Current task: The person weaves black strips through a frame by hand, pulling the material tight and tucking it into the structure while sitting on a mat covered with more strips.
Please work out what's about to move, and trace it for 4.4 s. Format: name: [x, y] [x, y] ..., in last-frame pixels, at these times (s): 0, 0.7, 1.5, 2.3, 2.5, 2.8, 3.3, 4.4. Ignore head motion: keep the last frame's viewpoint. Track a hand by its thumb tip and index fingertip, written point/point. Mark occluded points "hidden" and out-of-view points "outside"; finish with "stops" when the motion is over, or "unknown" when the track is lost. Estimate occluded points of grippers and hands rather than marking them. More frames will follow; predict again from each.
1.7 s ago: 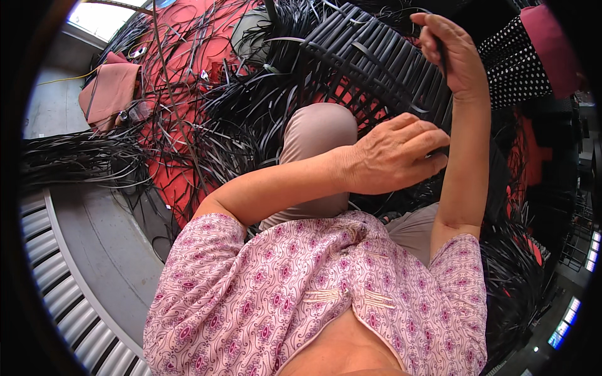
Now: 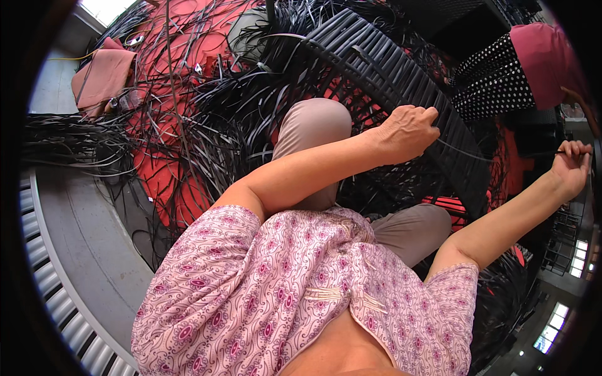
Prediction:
long black weaving strip: [475, 157] [464, 158] [447, 142] [390, 83] [395, 89] [430, 142] [419, 79] [421, 91]
left hand: [424, 141]/[424, 137] [421, 114]/[420, 112] [421, 120]/[420, 118] [409, 132]/[411, 131] [410, 131]/[411, 130] [389, 90]/[392, 86] outside [398, 282]/[416, 276]
right hand: [586, 152]/[585, 146] [513, 47]/[497, 33] [477, 37]/[464, 29] [384, 33]/[386, 37] [396, 31]/[394, 36] [482, 51]/[477, 45] [513, 74]/[503, 66] [462, 99]/[459, 95]

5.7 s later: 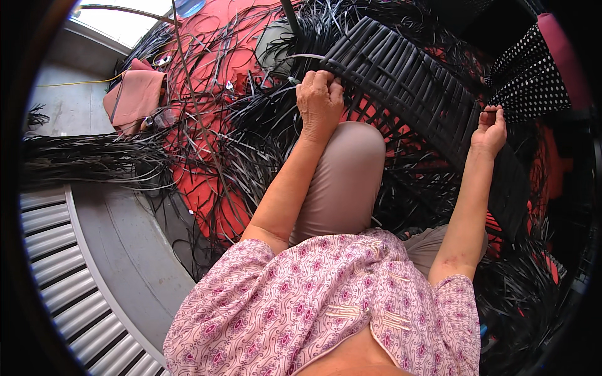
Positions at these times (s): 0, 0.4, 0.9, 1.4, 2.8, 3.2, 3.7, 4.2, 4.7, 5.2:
left hand: [336, 81]/[332, 80] [336, 82]/[331, 80] [343, 87]/[330, 86] [341, 85]/[329, 86] [337, 82]/[329, 84] [347, 87]/[340, 84] [348, 85]/[342, 91] [335, 58]/[324, 64] [351, 42]/[343, 37] [349, 43]/[341, 37]

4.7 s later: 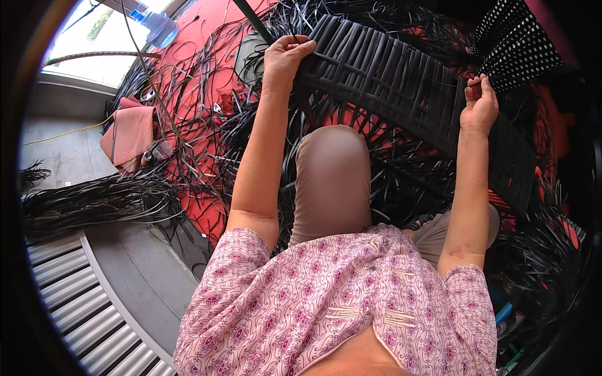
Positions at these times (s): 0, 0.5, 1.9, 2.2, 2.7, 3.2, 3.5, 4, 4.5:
left hand: [315, 45]/[307, 41] [314, 46]/[305, 42] [309, 46]/[303, 43] [309, 46]/[303, 43] [311, 46]/[305, 44] [310, 45]/[305, 44] [310, 46]/[305, 45] [310, 46]/[305, 44] [263, 43]/[258, 38]

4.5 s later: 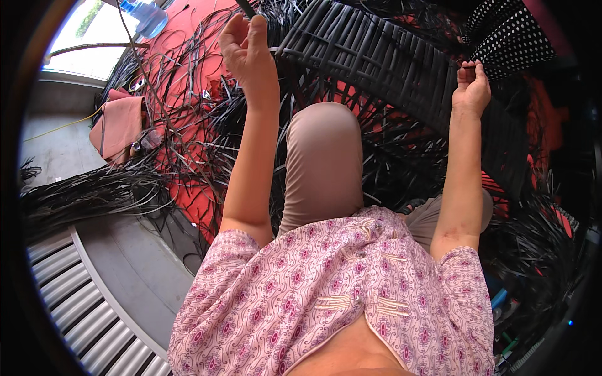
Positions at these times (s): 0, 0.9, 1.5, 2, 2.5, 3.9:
long black weaving strip: [433, 68] [409, 29] [415, 32] [331, 17] [335, 13] [339, 25]
left hand: [256, 19]/[250, 15] [415, 291]/[463, 270] [412, 80]/[392, 42] [409, 86]/[396, 47] [408, 85]/[395, 47] [396, 89]/[395, 60]

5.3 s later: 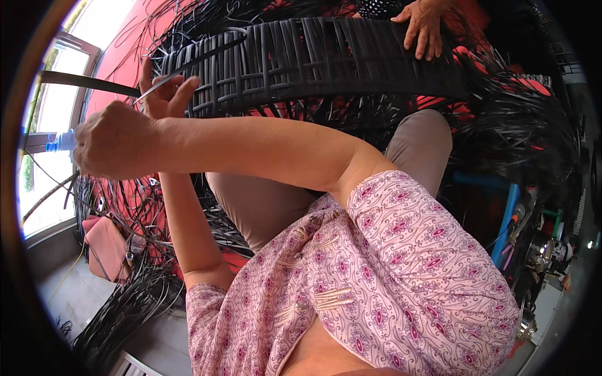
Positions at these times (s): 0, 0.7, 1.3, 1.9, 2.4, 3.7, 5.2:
long black weaving strip: [188, 66] [134, 110] [178, 100] [180, 95] [180, 95] [199, 46] [166, 76]
left hand: [186, 83]/[152, 66] [64, 127]/[81, 112] [148, 112]/[155, 108] [158, 108]/[158, 108] [157, 111]/[158, 115] [61, 126]/[67, 125] [147, 102]/[149, 98]
right hand: [96, 169]/[99, 161] [127, 262]/[113, 255] [265, 99]/[275, 63] [262, 102]/[275, 65] unknown

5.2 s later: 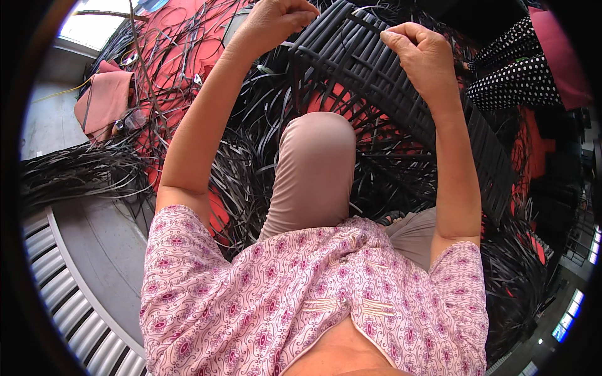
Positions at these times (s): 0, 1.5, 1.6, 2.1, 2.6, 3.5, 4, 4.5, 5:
long black weaving strip: [367, 24] [356, 36] [351, 34] [348, 35] [352, 29] [359, 30] [359, 30] [363, 29] [369, 28]
left hand: [313, 17]/[314, 15] [328, 26]/[322, 23] [326, 26]/[321, 24] [330, 29]/[319, 21] [321, 24]/[316, 24] stops
right hand: [387, 33]/[389, 38] [364, 37]/[363, 48] [363, 38]/[363, 49] [361, 40]/[359, 49] [365, 38]/[361, 48] [371, 37]/[365, 45] [370, 36]/[364, 45] [374, 36]/[369, 45] [379, 35]/[372, 43]

